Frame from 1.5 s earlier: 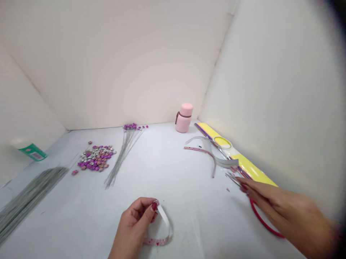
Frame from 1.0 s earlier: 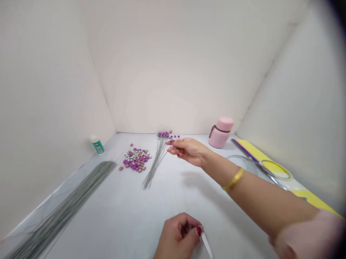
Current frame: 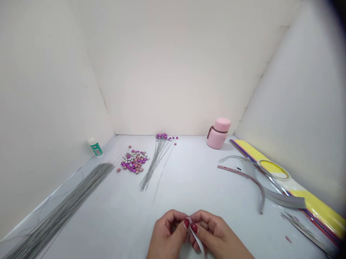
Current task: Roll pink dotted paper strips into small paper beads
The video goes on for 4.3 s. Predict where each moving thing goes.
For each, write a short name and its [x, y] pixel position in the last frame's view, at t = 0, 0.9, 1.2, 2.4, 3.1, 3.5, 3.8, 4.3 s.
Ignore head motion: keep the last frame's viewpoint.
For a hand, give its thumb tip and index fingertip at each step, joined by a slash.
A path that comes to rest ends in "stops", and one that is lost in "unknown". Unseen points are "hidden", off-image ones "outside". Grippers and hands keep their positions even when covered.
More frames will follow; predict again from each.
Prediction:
pink dotted paper strip: [197, 237] [197, 249] [197, 250] [195, 236] [197, 232] [194, 238] stops
left hand: [190, 217]/[189, 222] [193, 219]/[192, 223] [191, 217]/[191, 226] [191, 215]/[191, 222] [191, 224]/[196, 219] [189, 217]/[191, 224] [188, 223]/[195, 223] [191, 221]/[195, 223]
right hand: [191, 220]/[188, 226] [192, 223]/[190, 238] [191, 221]/[192, 238] [192, 219]/[190, 235] [194, 217]/[191, 229] [190, 221]/[191, 237] [194, 216]/[193, 237] [193, 215]/[192, 233]

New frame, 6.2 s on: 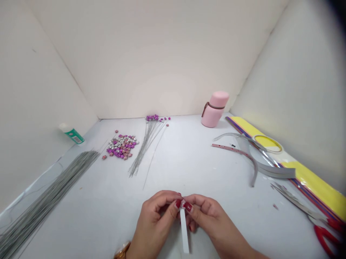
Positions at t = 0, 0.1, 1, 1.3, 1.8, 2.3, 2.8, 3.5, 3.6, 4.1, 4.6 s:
pink dotted paper strip: [184, 225] [185, 226] [190, 223] [192, 224] [190, 219] [181, 220] [185, 217] [186, 213] [186, 212] [183, 208] [181, 209]
left hand: [178, 201]/[185, 203] [180, 202]/[185, 203] [176, 205]/[184, 202] [177, 211]/[189, 206] [181, 207]/[185, 197] [178, 207]/[184, 205] [182, 205]/[188, 205] [178, 208]/[189, 208] [180, 209]/[189, 207] [180, 204]/[182, 205] [179, 200]/[180, 203]
right hand: [185, 201]/[178, 209] [185, 200]/[179, 209] [182, 207]/[182, 211] [183, 208]/[182, 208] [184, 205]/[180, 207] [184, 205]/[182, 218] [186, 201]/[185, 217] [185, 204]/[183, 212] [186, 203]/[183, 208] [182, 208]/[184, 198] [180, 212]/[183, 215]

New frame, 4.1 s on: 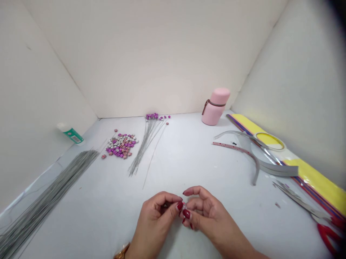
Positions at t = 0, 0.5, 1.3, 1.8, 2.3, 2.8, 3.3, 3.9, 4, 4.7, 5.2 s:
left hand: [180, 203]/[183, 205] [179, 199]/[180, 203] [181, 201]/[181, 207] [182, 200]/[182, 206] [183, 203]/[184, 209] [182, 204]/[188, 212] [187, 206]/[192, 212] [183, 204]/[188, 206] [186, 209]/[188, 203] [187, 208]/[187, 212] [186, 202]/[189, 209]
right hand: [182, 208]/[185, 197] [180, 212]/[184, 215] [187, 211]/[183, 206] [183, 204]/[187, 210] [184, 209]/[187, 206] [183, 208]/[186, 216] [186, 204]/[188, 221] [186, 202]/[186, 220] [186, 200]/[188, 220] [188, 210]/[189, 227] [187, 206]/[187, 220]

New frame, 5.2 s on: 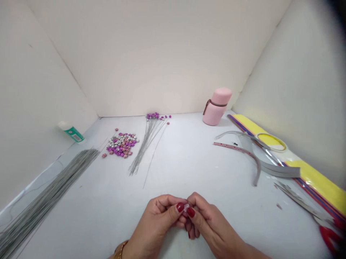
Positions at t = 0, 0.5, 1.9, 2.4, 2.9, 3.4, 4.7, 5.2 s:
pink dotted paper strip: [186, 207] [184, 204] [184, 207] [184, 208] [184, 203] stops
left hand: [187, 201]/[190, 209] [183, 208]/[189, 206] [183, 214]/[190, 211] [181, 212]/[186, 219] [185, 206]/[188, 205] [180, 211]/[187, 205] [182, 209]/[188, 203] [180, 211]/[186, 211]
right hand: [187, 206]/[187, 220] [189, 209]/[181, 209] [190, 211]/[179, 208] [191, 214]/[178, 207] [190, 207]/[180, 202] [189, 212]/[179, 203] [189, 203]/[184, 206] [188, 209]/[181, 208]

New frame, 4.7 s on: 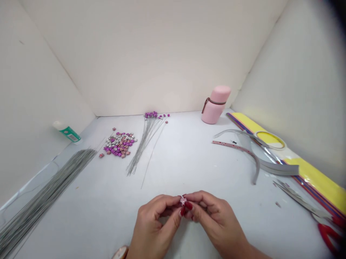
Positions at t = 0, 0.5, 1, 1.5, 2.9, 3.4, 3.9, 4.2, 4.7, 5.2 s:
left hand: [180, 210]/[187, 203] [178, 211]/[185, 212] [181, 208]/[184, 207] [180, 207]/[186, 204] [177, 211]/[181, 217] [181, 213]/[188, 208] [179, 211]/[189, 205] [179, 212]/[189, 210] [176, 209]/[184, 210] [178, 208]/[185, 206]
right hand: [187, 204]/[183, 206] [187, 210]/[179, 208] [189, 202]/[178, 197] [187, 203]/[181, 207] [196, 213]/[183, 207] [191, 208]/[181, 208] [189, 207]/[183, 207] [190, 210]/[183, 208] [193, 211]/[182, 203] [191, 207]/[181, 201]

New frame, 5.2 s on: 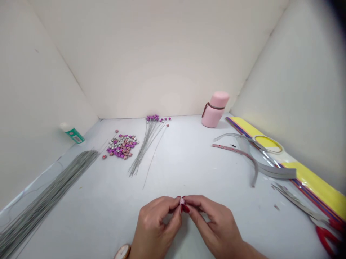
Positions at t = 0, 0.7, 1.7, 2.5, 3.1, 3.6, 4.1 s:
pink dotted paper strip: [182, 201] [183, 204] [184, 204] [184, 212] [136, 165] hidden hidden
left hand: [179, 207]/[186, 206] [179, 208]/[185, 212] [180, 211]/[187, 207] [178, 216]/[183, 222] [138, 169]/[139, 163] [142, 177]/[148, 171] [140, 173]/[143, 162]
right hand: [191, 206]/[182, 201] [194, 207]/[184, 206] [193, 206]/[185, 204] [192, 214]/[182, 217] unknown

